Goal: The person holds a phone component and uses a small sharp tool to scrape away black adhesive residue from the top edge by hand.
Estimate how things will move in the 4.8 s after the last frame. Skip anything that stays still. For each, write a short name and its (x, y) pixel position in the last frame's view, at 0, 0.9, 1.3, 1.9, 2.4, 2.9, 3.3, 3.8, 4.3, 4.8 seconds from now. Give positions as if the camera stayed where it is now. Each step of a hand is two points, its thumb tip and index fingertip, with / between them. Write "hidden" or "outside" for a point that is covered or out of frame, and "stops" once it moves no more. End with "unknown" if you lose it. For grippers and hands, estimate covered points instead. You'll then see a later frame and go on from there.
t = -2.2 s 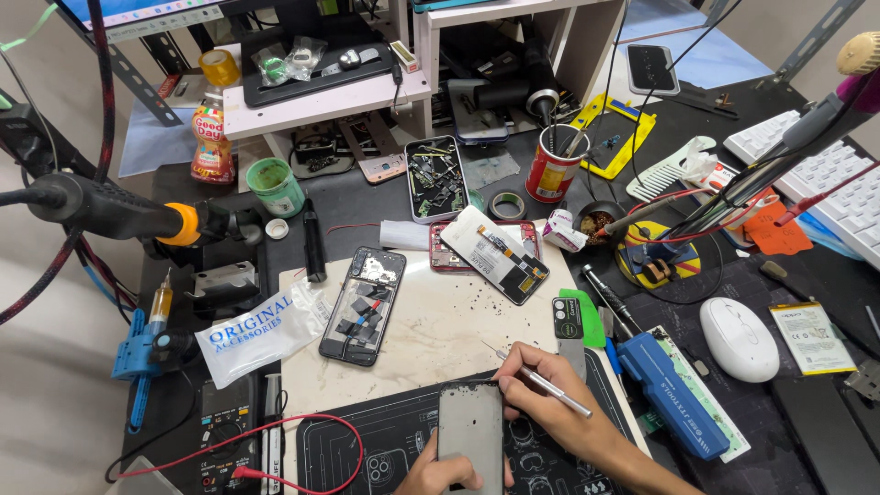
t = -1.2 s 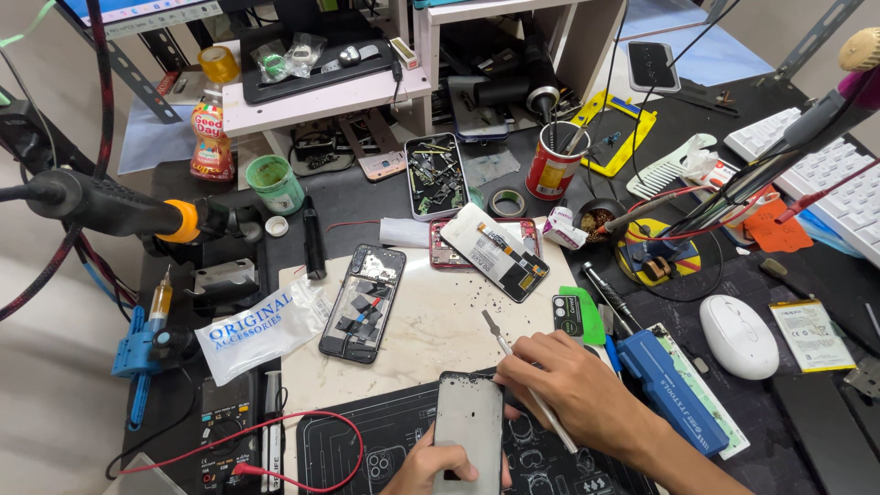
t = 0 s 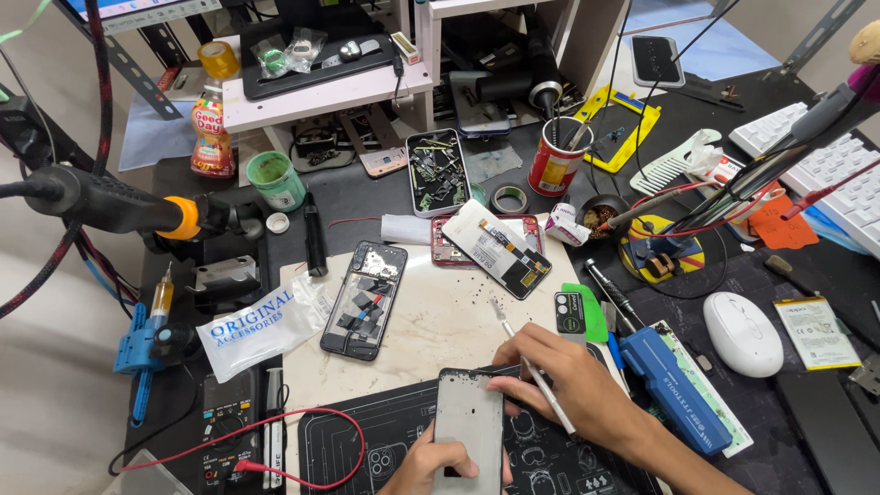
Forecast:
gray phone mid-frame: (469, 436) (457, 440) (459, 439) (467, 428) (472, 431) (469, 436) (471, 436) (472, 436) (454, 445) (456, 442)
silver precision knife: (535, 371) (540, 366) (544, 370) (543, 365) (544, 367) (539, 375) (539, 377) (541, 376) (546, 406) (545, 428)
left hand: (463, 459)/(505, 410) (445, 447)/(506, 408) (447, 455)/(512, 414) (458, 456)/(499, 399) (477, 430)/(496, 402) (478, 433)/(489, 397) (479, 436)/(491, 399) (477, 434)/(495, 398) (453, 432)/(471, 351) (455, 426)/(480, 362)
right hand: (497, 388)/(507, 367) (511, 370)/(491, 371) (497, 377)/(496, 381) (502, 369)/(497, 378) (499, 372)/(501, 375) (496, 370)/(495, 376) (496, 373)/(495, 375) (504, 371)/(496, 370) (526, 394)/(515, 365) (509, 407)/(515, 391)

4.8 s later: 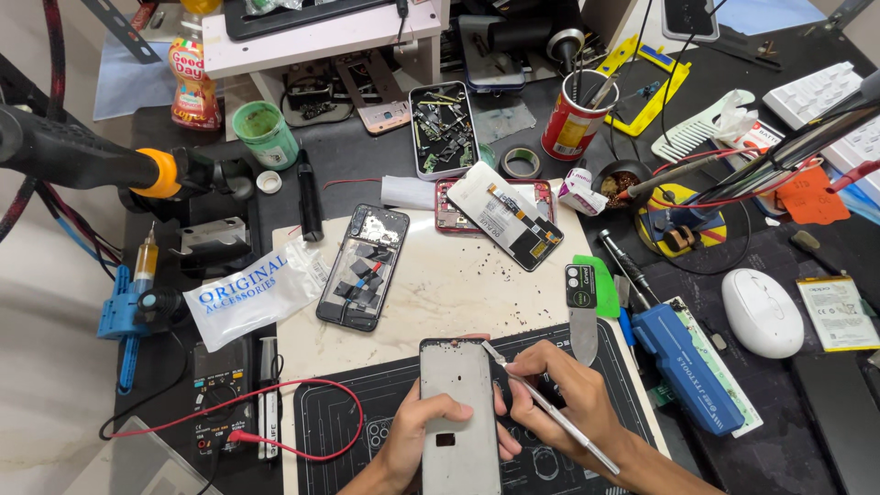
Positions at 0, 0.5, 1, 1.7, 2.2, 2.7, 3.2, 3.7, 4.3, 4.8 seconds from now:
gray phone mid-frame: (458, 422) (456, 413) (457, 416) (459, 420) (460, 424) (472, 415) (496, 407) (499, 410) (502, 411) (484, 408)
silver precision knife: (551, 410) (559, 403) (568, 399) (560, 402) (560, 403) (582, 392) (612, 402) (599, 405) (591, 406) (610, 399)
left hand: (457, 407)/(484, 339) (453, 416)/(488, 336) (454, 417)/(491, 345) (460, 422)/(489, 343) (455, 420)/(488, 343) (475, 403)/(494, 324) (498, 398)/(520, 321) (505, 410)/(516, 324) (507, 410)/(511, 323) (487, 407)/(520, 326)
right hand: (514, 387)/(521, 371) (518, 386)/(521, 369) (529, 385)/(533, 373) (524, 390)/(522, 375) (525, 390)/(522, 375) (540, 374)/(536, 352) (556, 364)/(563, 353) (547, 370)/(555, 359) (542, 371)/(555, 359) (552, 377)/(560, 355)

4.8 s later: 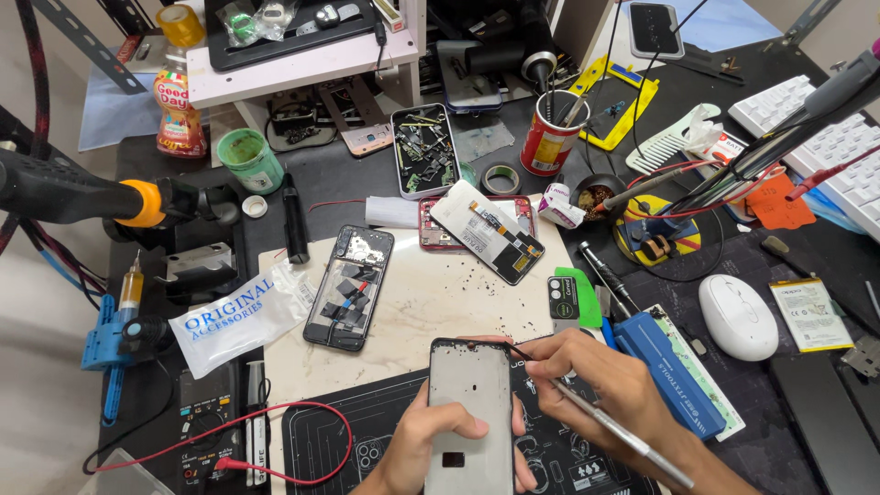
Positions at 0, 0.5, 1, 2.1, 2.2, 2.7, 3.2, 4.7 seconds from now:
silver precision knife: (594, 411) (616, 411) (621, 405) (616, 423) (616, 421) (640, 421) (626, 422) (625, 413)
left hand: (472, 425)/(504, 342) (458, 419)/(511, 395) (464, 413)/(514, 372) (461, 419)/(511, 385) (467, 422)/(516, 390) (463, 415)/(522, 389) (467, 419)/(520, 364) (472, 426)/(523, 375)
right hand: (537, 391)/(544, 369) (551, 392)/(552, 378) (554, 387)/(557, 377) (548, 397)/(553, 380) (548, 397)/(549, 382) (560, 394)/(583, 384) (551, 395)/(574, 387) (549, 398)/(558, 379)

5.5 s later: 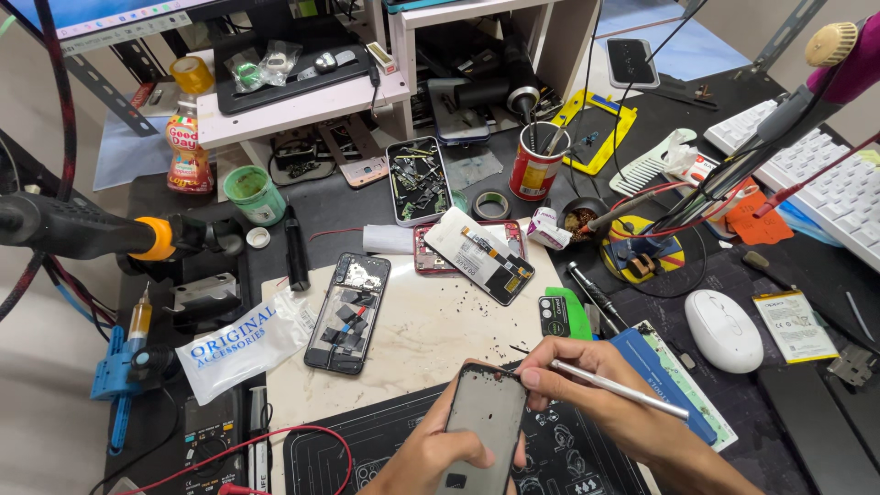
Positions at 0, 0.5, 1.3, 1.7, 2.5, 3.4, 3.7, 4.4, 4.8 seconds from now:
silver precision knife: (601, 382) (572, 411) (601, 373) (588, 383) (609, 381) (613, 421) (609, 388) (603, 384) (598, 378)
left hand: (482, 452)/(516, 388) (478, 448)/(507, 375) (481, 458)/(500, 349) (487, 465)/(520, 358) (475, 451)/(533, 413) (487, 471)/(514, 355) (486, 466)/(500, 340) (483, 469)/(509, 344) (482, 464)/(499, 340)
right hand: (529, 374)/(521, 385) (526, 382)/(527, 367) (549, 333)/(543, 357) (525, 365)/(540, 378) (544, 348)/(534, 371) (537, 396)/(541, 382) (536, 378)/(529, 380) (540, 377)/(526, 387) (536, 370)/(518, 374)

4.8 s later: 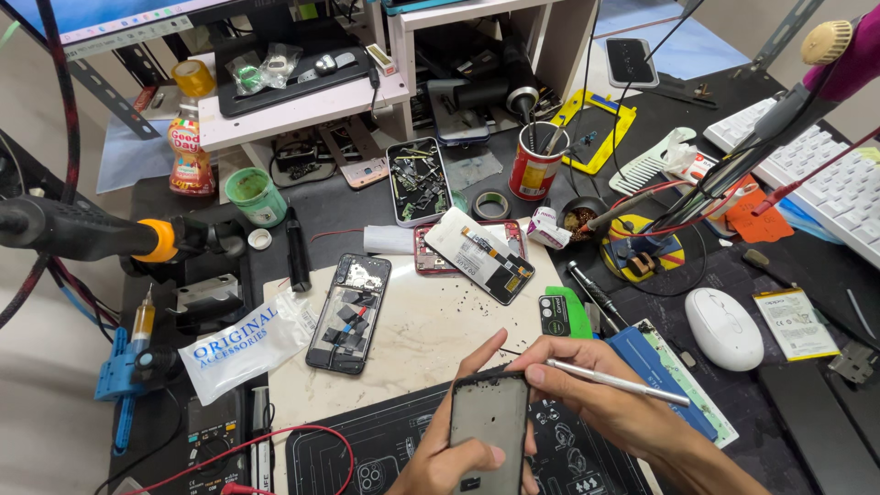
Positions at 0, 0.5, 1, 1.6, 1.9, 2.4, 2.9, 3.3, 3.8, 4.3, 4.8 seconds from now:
silver precision knife: (597, 377) (600, 376) (605, 389) (605, 391) (604, 392) (594, 413) (598, 435) (600, 436) (582, 431) stops
left hand: (481, 463)/(498, 339) (482, 461)/(501, 339) (495, 465)/(517, 348) (482, 457)/(510, 341) (486, 464)/(514, 345) (477, 455)/(521, 372) (482, 460)/(528, 388) (476, 458)/(521, 389) (475, 459)/(519, 394) (479, 455)/(527, 402) (479, 455)/(525, 400)
right hand: (535, 369)/(517, 373) (539, 374)/(518, 374) (522, 379)/(535, 392) (530, 376)/(520, 385) (533, 383)/(530, 376) (552, 409)/(551, 383) (549, 426)/(552, 411) (549, 429)/(551, 414) (539, 434)/(533, 415) stops

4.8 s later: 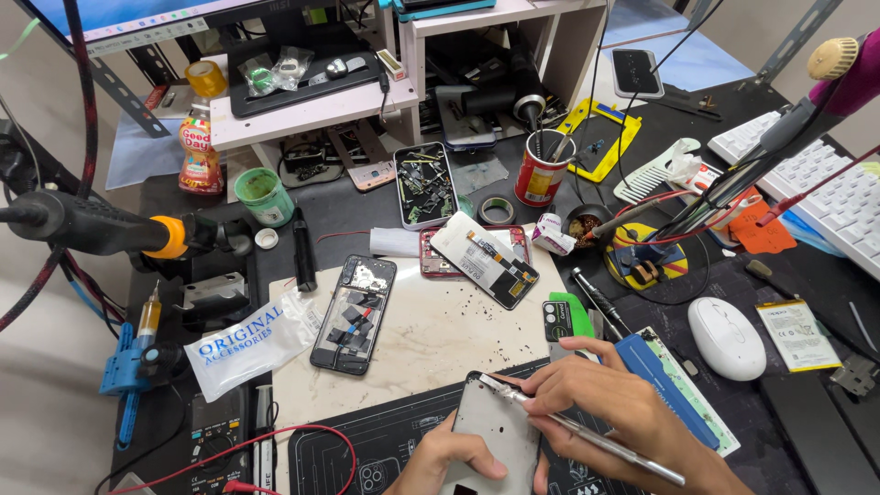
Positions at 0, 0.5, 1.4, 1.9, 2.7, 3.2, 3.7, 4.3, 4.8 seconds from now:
gray phone mid-frame: (494, 445) (497, 455) (483, 493) (489, 477) (507, 468) (452, 404) (427, 362) (446, 367) (473, 454)
silver precision knife: (583, 432) (594, 434) (614, 415) (632, 385) (542, 422) (607, 370) (570, 416) (567, 414) (590, 437)
left hand: (483, 456)/(529, 403) (488, 470)/(540, 421) outside/(448, 494) (451, 492)/(465, 488) outside (452, 379)/(491, 371) (417, 344)/(437, 316) (454, 364)/(448, 316) (472, 371)/(518, 392)
right hand: (541, 433)/(540, 415) (544, 431)/(557, 419) (576, 443)/(580, 431) (585, 392)/(567, 396) (508, 446)/(508, 429) (608, 337)/(557, 318) (536, 398)/(532, 372) (499, 444)/(538, 389) (548, 487)/(564, 434)

